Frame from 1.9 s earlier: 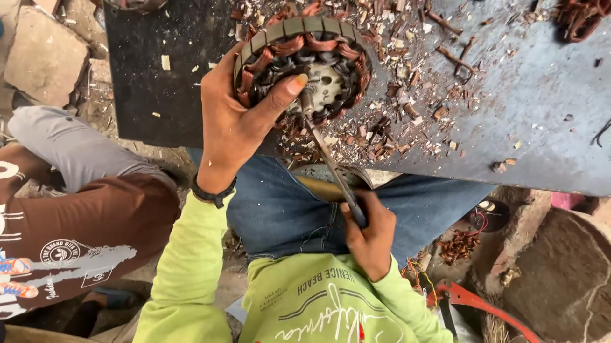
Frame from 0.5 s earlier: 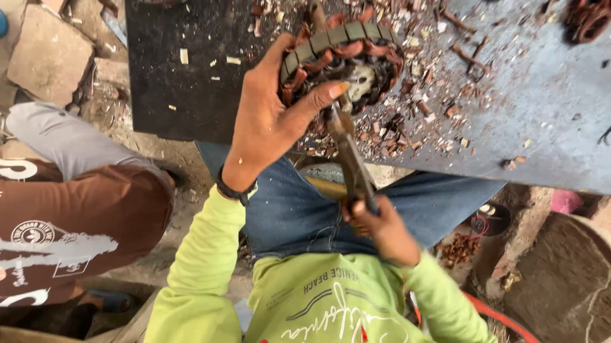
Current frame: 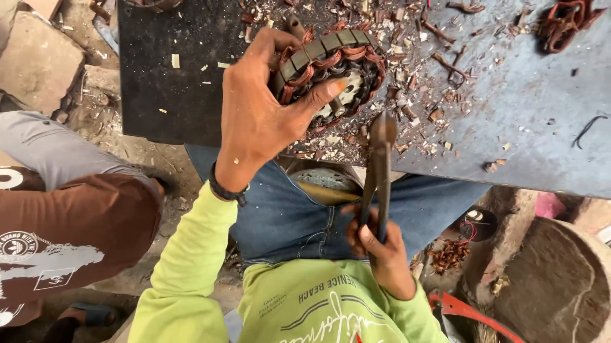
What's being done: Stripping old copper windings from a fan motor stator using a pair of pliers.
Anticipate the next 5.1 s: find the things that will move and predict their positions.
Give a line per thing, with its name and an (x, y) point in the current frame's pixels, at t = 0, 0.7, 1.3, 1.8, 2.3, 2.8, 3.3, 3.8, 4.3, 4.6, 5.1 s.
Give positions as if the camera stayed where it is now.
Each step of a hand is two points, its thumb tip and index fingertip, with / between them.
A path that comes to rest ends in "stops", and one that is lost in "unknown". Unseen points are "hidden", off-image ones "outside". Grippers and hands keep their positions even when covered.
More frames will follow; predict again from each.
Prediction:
copper-wound fan motor stator: (327, 78) (337, 70) (345, 66) (347, 67) (356, 77) (348, 81) (348, 78) (334, 80) (333, 79) (340, 68) (335, 69)
long metal pliers: (378, 173) (369, 180) (360, 171) (357, 172) (355, 178) (356, 182) (361, 177) (352, 174) (346, 181) (367, 164) (359, 165)
left hand: (342, 86)/(301, 55) (353, 87)/(332, 63) (355, 81)/(336, 46) (360, 81)/(333, 56) (368, 82)/(344, 61) (318, 170)/(298, 150) (362, 249)/(374, 219) (357, 250)/(369, 219) (333, 105)/(280, 79) (348, 90)/(340, 58) (337, 90)/(326, 46)
right hand: (360, 231)/(348, 215) (373, 240)/(350, 212) (384, 219)/(360, 198) (367, 217)/(345, 218) (328, 215)/(344, 223) (347, 234)/(350, 210) (358, 218)/(366, 212) (354, 221)/(354, 220) (365, 223)/(337, 224) (393, 210)/(374, 207) (365, 210)/(370, 225)

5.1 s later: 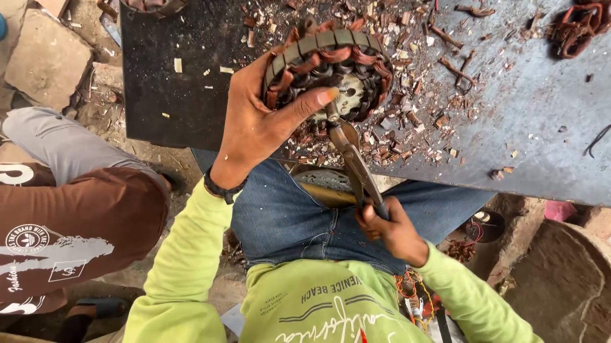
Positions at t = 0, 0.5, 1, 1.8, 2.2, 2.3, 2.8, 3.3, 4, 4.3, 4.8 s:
copper-wound fan motor stator: (327, 76) (332, 70) (341, 67) (341, 68) (329, 66) (327, 69) (317, 77) (324, 83) (328, 88) (321, 92) (341, 81)
long metal pliers: (356, 168) (355, 177) (361, 174) (356, 170) (364, 162) (357, 163) (349, 174) (351, 180) (352, 169) (343, 180) (348, 184)
left hand: (329, 97)/(319, 53) (326, 92)/(268, 52) (374, 270)/(380, 244) (351, 97)/(333, 61) (329, 98)/(321, 52) (329, 102)/(325, 55) (319, 100)/(308, 56) (329, 107)/(314, 73) (332, 110)/(320, 56) (326, 102)/(308, 77) (321, 114)/(266, 70)
right hand: (362, 213)/(367, 228) (351, 238)/(364, 215) (363, 225)/(375, 222) (379, 221)/(356, 219) (392, 208)/(379, 214) (377, 213)/(374, 222) (357, 213)/(367, 207) (362, 242)/(351, 237) (370, 218)/(356, 219) (342, 212)/(352, 221) (342, 239)/(345, 226)

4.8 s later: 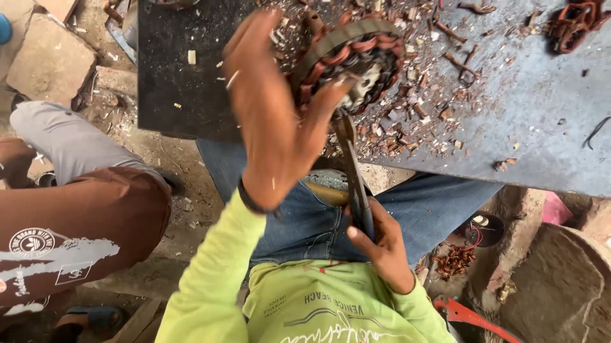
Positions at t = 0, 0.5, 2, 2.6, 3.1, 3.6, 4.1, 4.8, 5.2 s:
copper-wound fan motor stator: (348, 69) (334, 71) (335, 75) (356, 63) (344, 74) (330, 75) (325, 82) (325, 93) (323, 86)
long metal pliers: (354, 173) (353, 172) (366, 164) (362, 164) (346, 178) (341, 176) (339, 173) (343, 178) (349, 179)
left hand: (335, 91)/(282, 45) (365, 267)/(369, 231) (290, 131)/(324, 109) (363, 73)/(336, 33) (354, 62)/(332, 48) (340, 74)/(325, 59) (331, 87)/(314, 67) (329, 106)/(304, 76) (341, 94)/(311, 60)
right hand: (347, 228)/(350, 215) (355, 218)/(363, 200) (395, 209)/(379, 203) (377, 207)/(361, 212) (333, 203)/(343, 218) (334, 215)/(351, 205) (352, 226)/(336, 213) (344, 204)/(348, 202) (341, 209)/(352, 214)

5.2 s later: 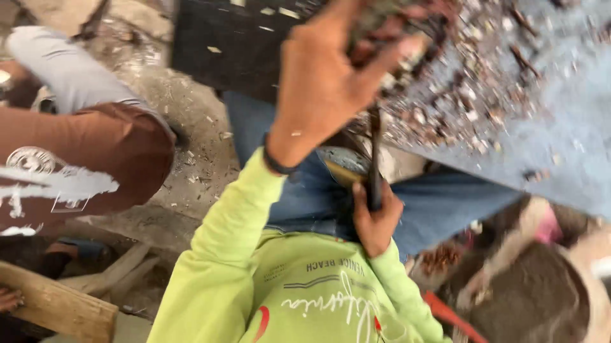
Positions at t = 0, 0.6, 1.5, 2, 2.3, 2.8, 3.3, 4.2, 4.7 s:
copper-wound fan motor stator: (399, 40) (390, 50) (394, 52) (408, 38) (409, 40) (409, 36) (409, 42) (405, 45) (406, 50)
long metal pliers: (374, 158) (375, 158) (366, 155) (378, 162) (376, 156) (375, 152) (381, 152) (395, 168) (393, 164)
left hand: (419, 51)/(392, 7) (398, 67)/(387, 44) (399, 68)/(378, 26) (426, 66)/(381, 45) (432, 65)/(387, 36) (429, 58)/(387, 34) (423, 65)/(394, 35) (420, 63)/(393, 32) (416, 67)/(391, 38)
right hand: (361, 187)/(371, 194) (367, 213)/(360, 205) (360, 179)/(367, 186) (365, 221)/(355, 201) (350, 204)/(367, 192) (373, 203)/(352, 182) (376, 198)/(359, 184) (392, 220)/(380, 204) (401, 224)/(377, 209)

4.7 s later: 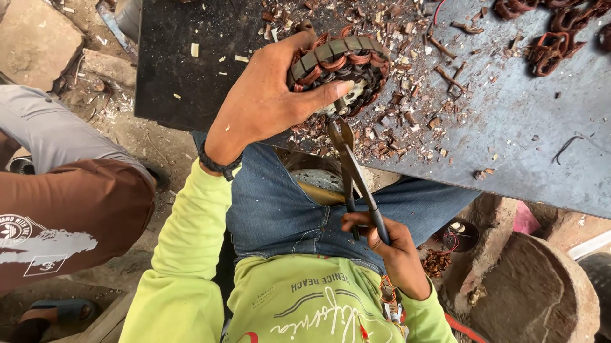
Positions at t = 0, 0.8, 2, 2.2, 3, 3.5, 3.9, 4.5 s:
copper-wound fan motor stator: (339, 76) (338, 77) (333, 79) (334, 79) (335, 82) (342, 80) (325, 86) (341, 97)
left hand: (348, 90)/(326, 68) (344, 90)/(328, 66) (343, 91)/(316, 76) (343, 91)/(316, 75) (346, 91)/(320, 71) (356, 87)/(325, 75) (334, 106)/(319, 85) (350, 106)/(337, 86)
right hand: (366, 229)/(347, 218) (363, 217)/(343, 209) (348, 225)/(334, 215) (346, 224)/(335, 217) (347, 221)/(336, 213) (335, 215)/(333, 220) (346, 216)/(332, 218) (327, 216)/(344, 224)

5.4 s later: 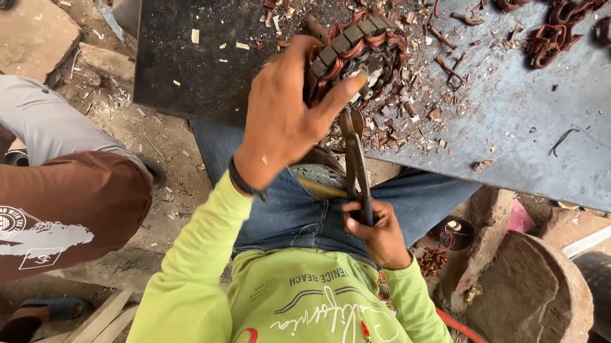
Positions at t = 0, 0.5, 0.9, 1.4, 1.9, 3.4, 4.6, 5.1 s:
copper-wound fan motor stator: (355, 62) (351, 74) (358, 69) (386, 37) (379, 37) (378, 63) (358, 54) (363, 61)
long metal pliers: (356, 164) (358, 170) (355, 168) (358, 149) (359, 152) (357, 178) (361, 158) (367, 163)
left hand: (355, 87)/(320, 56) (363, 238)/(349, 208) (363, 253)/(366, 233) (365, 237)/(353, 220) (355, 240)/(352, 226) (348, 160)/(309, 143) (350, 74)/(344, 43) (362, 73)/(342, 59)
right hand: (347, 224)/(347, 215) (357, 226)/(350, 216) (349, 215)/(356, 222) (348, 196)/(348, 215) (349, 207)/(349, 210) (366, 221)/(341, 200) (377, 202)/(359, 199) (374, 206)/(356, 202)

